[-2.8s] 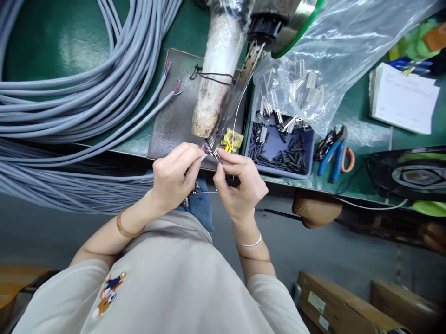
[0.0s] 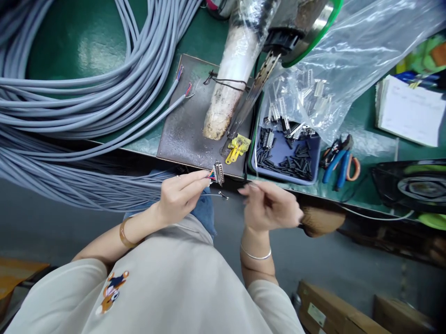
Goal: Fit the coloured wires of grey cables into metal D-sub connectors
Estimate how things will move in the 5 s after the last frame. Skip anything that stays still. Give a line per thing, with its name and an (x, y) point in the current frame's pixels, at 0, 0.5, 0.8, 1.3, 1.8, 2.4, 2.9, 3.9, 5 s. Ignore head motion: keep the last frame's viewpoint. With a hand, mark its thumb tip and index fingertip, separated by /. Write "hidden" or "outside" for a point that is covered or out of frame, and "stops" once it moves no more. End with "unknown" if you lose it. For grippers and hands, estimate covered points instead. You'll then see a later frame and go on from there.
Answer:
grey cable with coloured wires: (203, 179) (194, 184) (198, 165) (204, 158) (202, 166) hidden hidden hidden hidden
metal D-sub connector: (219, 173) (210, 173) (218, 156) (224, 151) (220, 157) hidden hidden hidden hidden
grey cable with coloured wires: (179, 101) (179, 101) (179, 101) (179, 101) (179, 101) (179, 101) (195, 185) (202, 177) (203, 190)
thin solder wire: (256, 162) (248, 165) (250, 129) (249, 122) (249, 121) (268, 153) (290, 191) (254, 158) (246, 159)
left hand: (203, 183)/(211, 185) (199, 181)/(203, 184) (207, 160)/(207, 165) (212, 154)/(214, 159) (212, 166)/(213, 169) (189, 152)/(189, 151) (204, 181)/(202, 179) (208, 176)/(210, 177) (216, 193)/(202, 199)
right hand: (246, 190)/(248, 189) (229, 188)/(230, 187) (225, 174)/(225, 180) (227, 165)/(227, 172) (224, 173)/(226, 179) unknown

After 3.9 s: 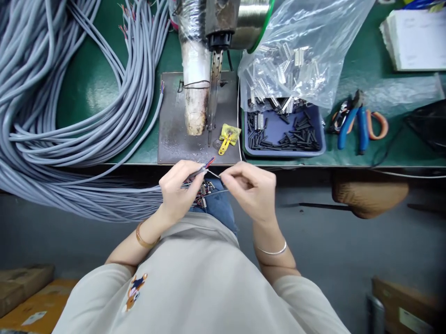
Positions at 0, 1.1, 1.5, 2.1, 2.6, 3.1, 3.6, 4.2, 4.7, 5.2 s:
grey cable with coloured wires: (198, 173) (199, 183) (195, 170) (199, 173) stops
thin solder wire: (240, 144) (231, 146) (235, 140) (235, 139) (235, 134) (235, 131) (235, 128) (234, 124) stops
left hand: (204, 171)/(206, 171) (210, 183)/(203, 192) (204, 169)/(198, 178) (209, 175)/(203, 181) (211, 177)/(205, 175) (214, 178)/(205, 177) (209, 175)/(203, 174) (211, 179)/(204, 174) stops
right hand: (222, 173)/(222, 180) (223, 158)/(226, 177) (209, 170)/(207, 173) (209, 171)/(209, 175) stops

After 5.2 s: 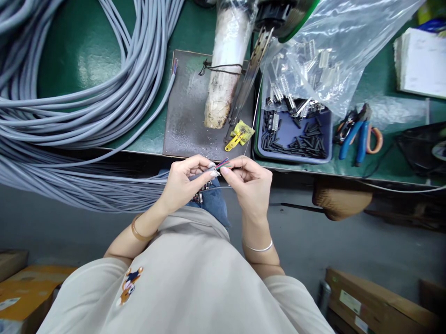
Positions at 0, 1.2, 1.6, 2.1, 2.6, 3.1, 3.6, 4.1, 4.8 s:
grey cable with coloured wires: (210, 169) (208, 174) (208, 176) (208, 177) (209, 179) (210, 179) (213, 185) (209, 184) (205, 178)
thin solder wire: (254, 119) (254, 127) (253, 124) (253, 124) (253, 125) (252, 124) (252, 127) (249, 127) (248, 131)
left hand: (223, 177)/(215, 172) (222, 178)/(218, 177) (222, 180)/(218, 179) (222, 181)/(219, 179) (223, 182)/(220, 183) (221, 181)/(221, 182) (222, 184)/(221, 190) (223, 185)/(219, 184) (216, 178)/(210, 183)
right hand: (221, 167)/(221, 171) (226, 173)/(222, 173) (224, 172)/(222, 174) (224, 173)/(221, 174) (225, 175)/(222, 177) (226, 175)/(224, 177) (228, 178)/(227, 180) (222, 178)/(222, 180) (247, 165)/(236, 168)

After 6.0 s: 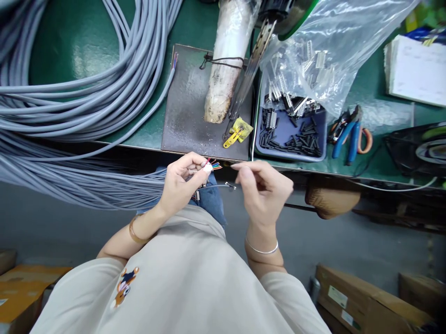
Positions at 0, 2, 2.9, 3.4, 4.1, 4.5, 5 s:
grey cable with coloured wires: (203, 168) (92, 262) (164, 185) (197, 165) (197, 164) (201, 163) (211, 161)
metal D-sub connector: hidden hidden hidden (336, 118) (280, 144) (262, 151) (240, 151)
thin solder wire: (254, 130) (291, 121) (273, 115) (309, 121) (270, 114) (262, 116) (250, 119)
right hand: (240, 169)/(230, 170) (287, 135)/(297, 141) (274, 113)/(283, 124) (316, 129)/(325, 132) (283, 153)/(291, 150) (259, 164)/(259, 164) (247, 161)/(246, 162)

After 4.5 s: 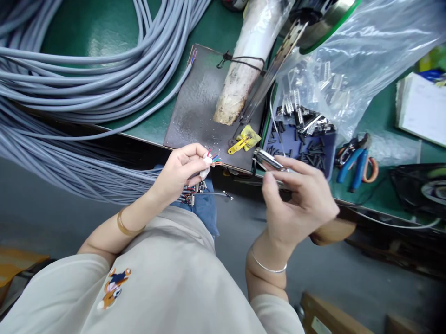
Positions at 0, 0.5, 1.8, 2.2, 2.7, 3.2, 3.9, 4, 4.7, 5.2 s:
grey cable with coloured wires: (203, 163) (214, 163) (218, 149) (219, 148) (219, 148) (218, 149) (218, 149) (218, 149) (219, 151) (216, 152)
metal D-sub connector: (270, 161) (245, 157) (235, 146) (237, 148) (236, 146) (235, 149) (234, 146) (235, 145) (235, 147) (231, 149)
thin solder wire: (275, 123) (261, 125) (257, 120) (262, 121) (259, 122) stops
left hand: (215, 163)/(207, 165) (226, 164)/(219, 170) (232, 149)/(224, 155) (230, 149)/(223, 155) (229, 149)/(223, 155) (228, 150)/(222, 157) (227, 152)/(220, 156) (227, 151)/(221, 155) (230, 152)/(224, 158) (230, 155)/(219, 162)
right hand: (264, 174)/(264, 174) (251, 169)/(251, 169) (237, 163)/(241, 166) (241, 162)/(244, 168) (240, 158)/(243, 163) (238, 161)/(242, 167) (237, 159)/(241, 163) stops

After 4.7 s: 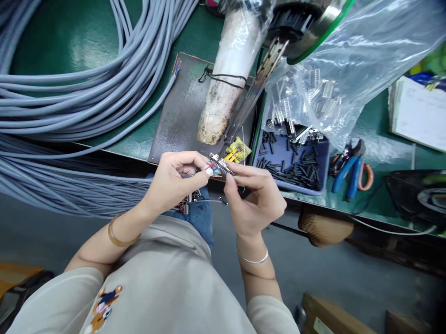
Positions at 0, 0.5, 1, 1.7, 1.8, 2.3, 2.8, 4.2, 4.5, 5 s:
grey cable with coloured wires: (203, 171) (201, 171) (200, 171) (202, 167) (202, 167) (203, 167) (203, 167) (197, 178) (199, 170) (203, 163)
left hand: (215, 172)/(209, 178) (215, 175)/(204, 182) (212, 174)/(207, 178) (210, 170)/(207, 174) (211, 169)/(207, 174) (213, 168)/(208, 174) (213, 169)/(208, 174) (215, 185)/(201, 182) (214, 175)/(200, 175) (215, 163)/(205, 166)
right hand: (225, 176)/(228, 182) (226, 175)/(229, 181) (224, 177)/(227, 182) (222, 173)/(226, 181) (223, 172)/(226, 181) (223, 172)/(226, 179) (221, 171)/(225, 175) (238, 188)/(244, 187) (222, 181)/(223, 189) (223, 174)/(225, 182)

